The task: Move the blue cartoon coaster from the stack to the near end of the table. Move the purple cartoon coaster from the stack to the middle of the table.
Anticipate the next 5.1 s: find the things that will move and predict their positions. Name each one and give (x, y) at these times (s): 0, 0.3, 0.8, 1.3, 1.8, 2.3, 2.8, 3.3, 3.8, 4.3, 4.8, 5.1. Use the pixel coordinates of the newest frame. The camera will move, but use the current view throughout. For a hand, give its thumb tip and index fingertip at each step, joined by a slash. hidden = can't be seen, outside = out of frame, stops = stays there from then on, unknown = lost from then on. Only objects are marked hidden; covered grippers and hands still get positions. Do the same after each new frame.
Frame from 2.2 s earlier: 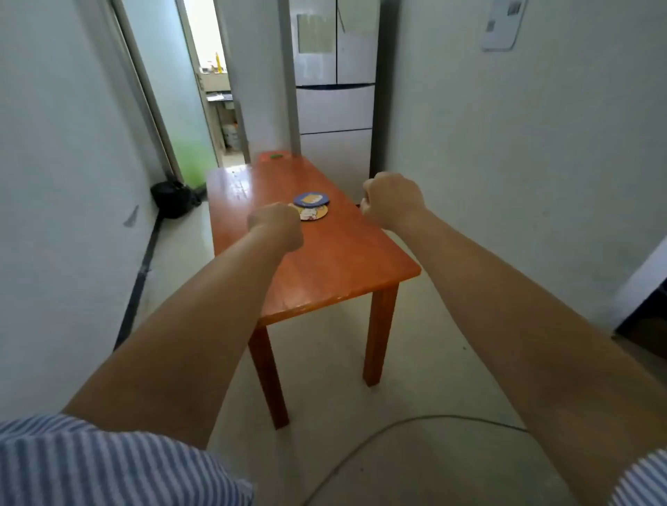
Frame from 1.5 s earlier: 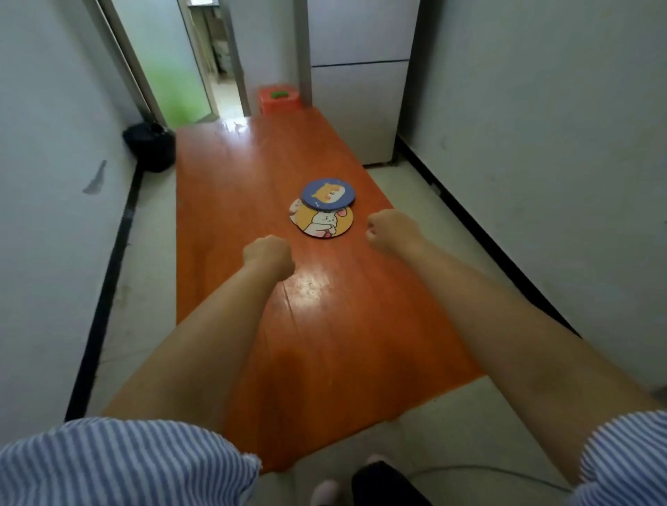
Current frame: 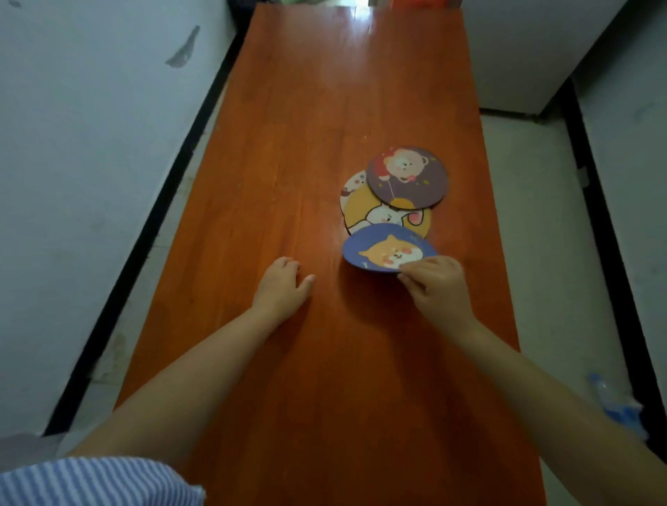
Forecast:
blue dog coaster: (390, 248) (361, 385) (321, 461) (315, 434) (320, 442) stops
purple balloon bear coaster: (407, 176) (407, 176) (407, 176) (407, 176) (407, 176) (407, 176) (407, 176) (407, 176) (407, 176) (401, 169) (408, 178) (353, 162)
left hand: (311, 274)/(295, 263) (324, 388)/(317, 388) (274, 450)/(269, 433) (270, 411)/(268, 403) (185, 415)/(184, 409) (48, 341)/(63, 327) (147, 228)/(166, 226) (262, 149)/(271, 147) (306, 136)/(327, 129) (305, 132)/(326, 130) (307, 136)/(328, 127) (300, 137)/(311, 133)
right hand: (403, 277)/(405, 275) (348, 445)/(353, 444) (363, 469)/(382, 453) (365, 441)/(368, 445) (274, 413)/(278, 391) (164, 333)/(191, 307) (250, 271)/(273, 263) (336, 206)/(345, 217) (369, 167)/(394, 170) (360, 181)/(363, 192) (374, 193)/(385, 194) (336, 188)/(340, 185)

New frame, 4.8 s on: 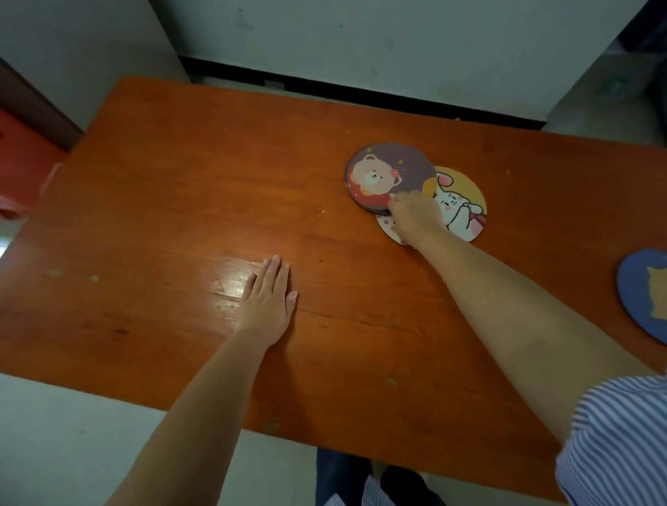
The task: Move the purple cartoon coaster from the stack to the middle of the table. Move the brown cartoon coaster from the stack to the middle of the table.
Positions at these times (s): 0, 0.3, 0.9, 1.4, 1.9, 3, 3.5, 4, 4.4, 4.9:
purple balloon bear coaster: (391, 177) (395, 219) (465, 384) (490, 398) (493, 387) stops
brown bear and sun coaster: hidden (384, 175) (384, 175) (384, 175) (384, 175) (386, 170) (258, 309) (253, 329) (232, 331) (239, 323)
left hand: (293, 287)/(281, 258) (308, 293)/(292, 281) (415, 375)/(407, 369) (444, 393)/(438, 404) (430, 371)/(410, 355) (231, 245)/(222, 219) (212, 292)/(213, 274) (208, 325)/(211, 303) (188, 323)/(195, 305) (202, 316)/(201, 300)
right hand: (400, 215)/(399, 206) (438, 241)/(429, 237) (513, 405)/(521, 380) (538, 383)/(540, 375) (536, 367)/(538, 349) (386, 199)/(386, 183) (247, 339)/(254, 340) (290, 323)/(315, 310) (281, 323)/(288, 327) (290, 317)/(303, 312)

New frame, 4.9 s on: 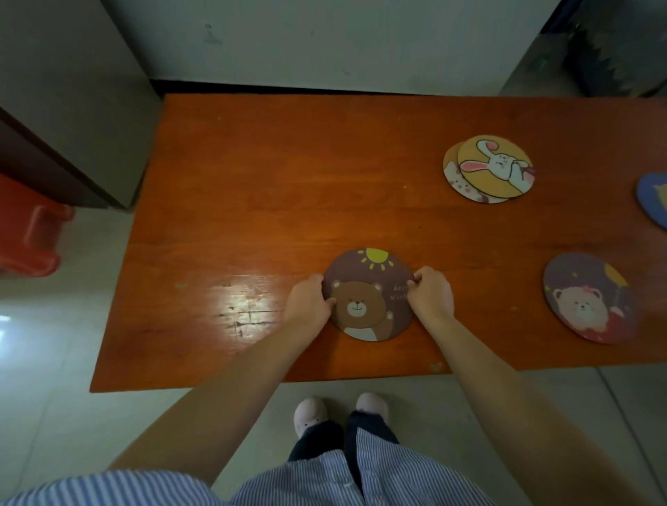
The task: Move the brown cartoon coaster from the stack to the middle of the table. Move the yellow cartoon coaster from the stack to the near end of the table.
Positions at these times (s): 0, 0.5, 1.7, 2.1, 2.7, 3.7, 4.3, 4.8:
yellow rabbit coaster: (496, 167) (496, 167) (496, 167) (496, 167) (496, 167) (481, 159) (210, 185) (211, 189)
left hand: (334, 296)/(323, 284) (229, 309)/(226, 303) (84, 154)/(99, 150) (168, 111)/(178, 114) (304, 121)/(311, 123) (360, 125)/(368, 128) (255, 123)/(267, 124) (207, 155)/(220, 157)
right hand: (411, 278)/(416, 273) (310, 275)/(307, 261) (185, 167)/(206, 158) (227, 153)/(247, 151) (356, 164)/(369, 172) (454, 161)/(464, 170) (226, 163)/(207, 152) (212, 200)/(226, 215)

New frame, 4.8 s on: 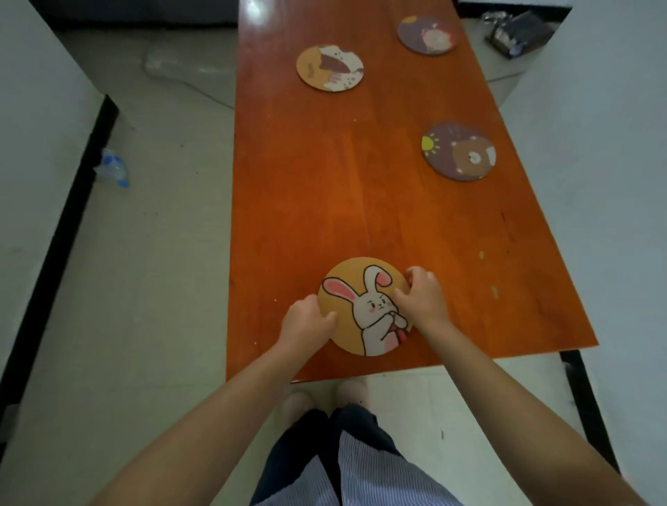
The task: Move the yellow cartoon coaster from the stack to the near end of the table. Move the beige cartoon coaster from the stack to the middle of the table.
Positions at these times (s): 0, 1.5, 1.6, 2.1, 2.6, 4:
yellow rabbit coaster: (366, 306) (410, 290) stops
beige Meow cats coaster: (330, 68) (330, 68) (330, 68) (330, 68) (326, 62) (280, 59)
left hand: (333, 309)/(322, 303) (228, 232)/(229, 205) (211, 215)/(216, 192) (229, 137)/(239, 130) (263, 59)/(269, 59) (288, 47)/(296, 53)
right hand: (398, 287)/(407, 274) (280, 210)/(298, 195) (274, 214)/(294, 198) (297, 167)/(306, 171) (306, 89)/(322, 85) (291, 97)/(286, 80)

